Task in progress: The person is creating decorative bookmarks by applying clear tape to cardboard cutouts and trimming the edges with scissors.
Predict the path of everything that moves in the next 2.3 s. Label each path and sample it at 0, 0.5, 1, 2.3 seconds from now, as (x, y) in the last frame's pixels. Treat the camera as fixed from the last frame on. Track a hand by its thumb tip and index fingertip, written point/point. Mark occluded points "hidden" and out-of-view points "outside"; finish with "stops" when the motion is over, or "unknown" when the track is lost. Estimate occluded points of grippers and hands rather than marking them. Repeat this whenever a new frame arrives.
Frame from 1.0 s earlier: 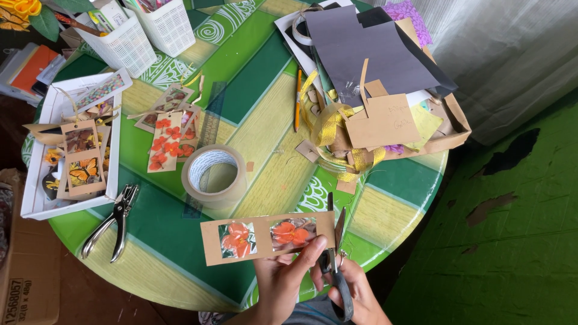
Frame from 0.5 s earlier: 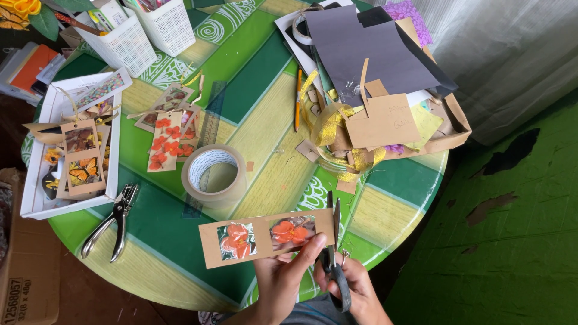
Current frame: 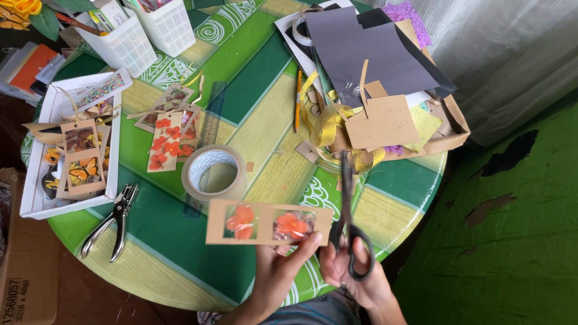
cardboard bookmark with two orange flower pictures: (268, 224) (300, 223) (329, 197) (309, 168)
black-handled scissors: (347, 215) (377, 219) (405, 226) (333, 259)
left hand: (317, 236)/(313, 230) (323, 257)/(323, 248) (331, 243)/(339, 233) (322, 225)/(322, 235)
right hand: (355, 243)/(330, 260) (330, 235)/(340, 240) (347, 224)/(359, 226) (340, 304)/(306, 289)

